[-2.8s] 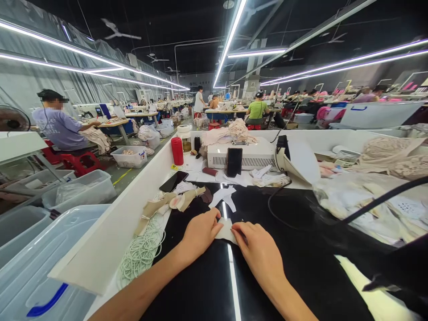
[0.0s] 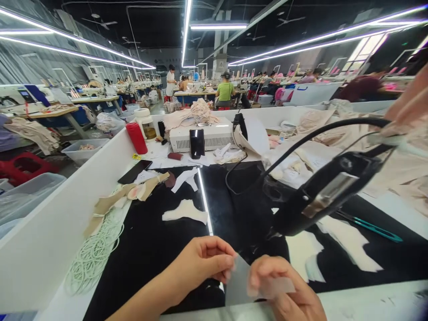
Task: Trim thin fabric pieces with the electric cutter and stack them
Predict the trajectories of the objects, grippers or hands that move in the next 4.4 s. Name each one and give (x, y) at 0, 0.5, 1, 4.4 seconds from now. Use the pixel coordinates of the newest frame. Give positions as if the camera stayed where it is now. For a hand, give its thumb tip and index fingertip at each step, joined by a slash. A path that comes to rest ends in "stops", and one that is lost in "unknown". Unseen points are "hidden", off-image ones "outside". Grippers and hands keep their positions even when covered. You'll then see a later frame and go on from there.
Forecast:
thin translucent fabric piece: (245, 282) (201, 273) (197, 272) (205, 259)
left hand: (240, 258)/(235, 259) (200, 256)/(197, 259) (194, 251)/(191, 255) (193, 251)/(200, 242)

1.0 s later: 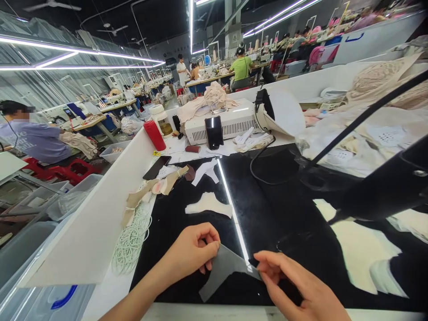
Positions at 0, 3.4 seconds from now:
thin translucent fabric piece: (225, 266) (232, 253)
left hand: (220, 245)/(217, 249) (219, 244)/(225, 236)
right hand: (263, 272)/(254, 259) (387, 242)/(380, 255)

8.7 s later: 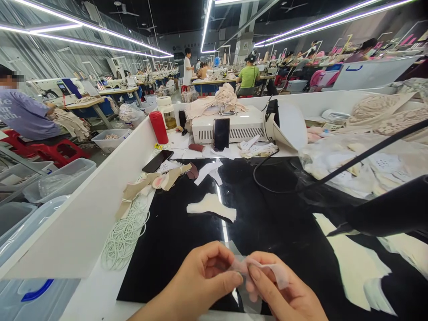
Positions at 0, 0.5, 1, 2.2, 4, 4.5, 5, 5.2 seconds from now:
black electric cutter: (395, 212) (395, 212) (395, 212) (395, 212) (395, 212) (342, 218) (298, 224) (278, 216)
thin translucent fabric piece: (233, 251) (233, 251) (233, 251) (230, 260) (239, 263) stops
thin translucent fabric piece: (250, 278) (244, 289) (232, 269) (232, 262) (242, 266) stops
left hand: (249, 278)/(238, 272) (249, 275)/(242, 285) (236, 268)/(230, 243) (222, 258)/(219, 271) (228, 269)/(235, 262) (230, 275)/(237, 264) (232, 274)/(237, 262) (235, 274)/(238, 262)

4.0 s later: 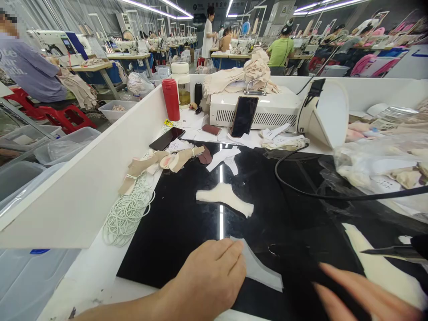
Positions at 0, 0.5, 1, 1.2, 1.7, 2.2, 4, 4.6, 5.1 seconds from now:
black electric cutter: (411, 250) (392, 248) (367, 247) (348, 235) (345, 233) (345, 225) outside hidden hidden
thin translucent fabric piece: (251, 264) (253, 267) (253, 267) (254, 266) (254, 267) (253, 268) (256, 267) (273, 284) (276, 287)
thin translucent fabric piece: (251, 264) (253, 267) (253, 267) (254, 267) (254, 267) (253, 268) (256, 267) (272, 283) (275, 286)
left hand: (236, 265)/(243, 258) (237, 271)/(244, 260) (240, 271)/(246, 258) (243, 272)/(247, 259) (243, 271)/(246, 259) (242, 268)/(244, 259) (247, 274)/(253, 270) (272, 284)/(271, 276) (267, 284)/(270, 286)

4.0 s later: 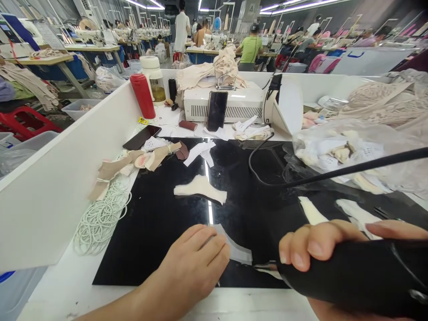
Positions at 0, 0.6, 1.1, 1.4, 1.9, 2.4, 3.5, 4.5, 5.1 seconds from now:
black electric cutter: (361, 275) (386, 279) (382, 276) (387, 275) (383, 265) (365, 258) (383, 268) (383, 273) (383, 275)
thin translucent fabric piece: (231, 247) (246, 258) (247, 260) (248, 261) (248, 261) (248, 263) (229, 255) (224, 253) (212, 249)
thin translucent fabric piece: (231, 247) (246, 258) (247, 260) (248, 261) (248, 261) (248, 263) (229, 255) (224, 253) (212, 249)
left hand: (223, 255)/(229, 250) (245, 259)/(245, 253) (240, 260)/(244, 261) (243, 261)/(244, 261) (240, 260)/(245, 260) (240, 260)/(246, 264) (236, 271)/(243, 264) (228, 276)/(235, 269) (234, 273)/(243, 270)
right hand: (419, 303)/(373, 232) (397, 303)/(365, 232) (396, 298)/(371, 231) (395, 295)/(371, 233) (409, 297)/(377, 225) (372, 279)/(362, 220) (377, 291)/(355, 223) (377, 293)/(356, 229) (380, 299)/(361, 229)

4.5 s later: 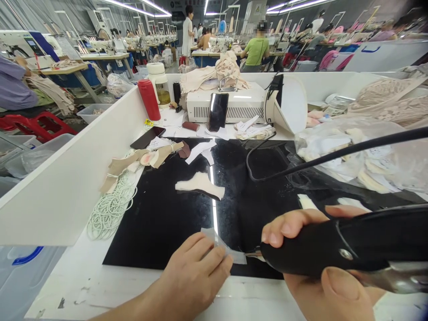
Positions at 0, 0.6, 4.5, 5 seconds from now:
black electric cutter: (342, 245) (342, 247) (250, 243) hidden
thin translucent fabric piece: (221, 244) (209, 240) stops
thin translucent fabric piece: (221, 244) (209, 240) stops
left hand: (223, 264)/(230, 259) (229, 262)/(238, 261) (180, 248)/(184, 248) (178, 248)/(184, 244)
right hand: (333, 259)/(328, 213) (333, 263)/(331, 212) (255, 248)/(265, 205) unknown

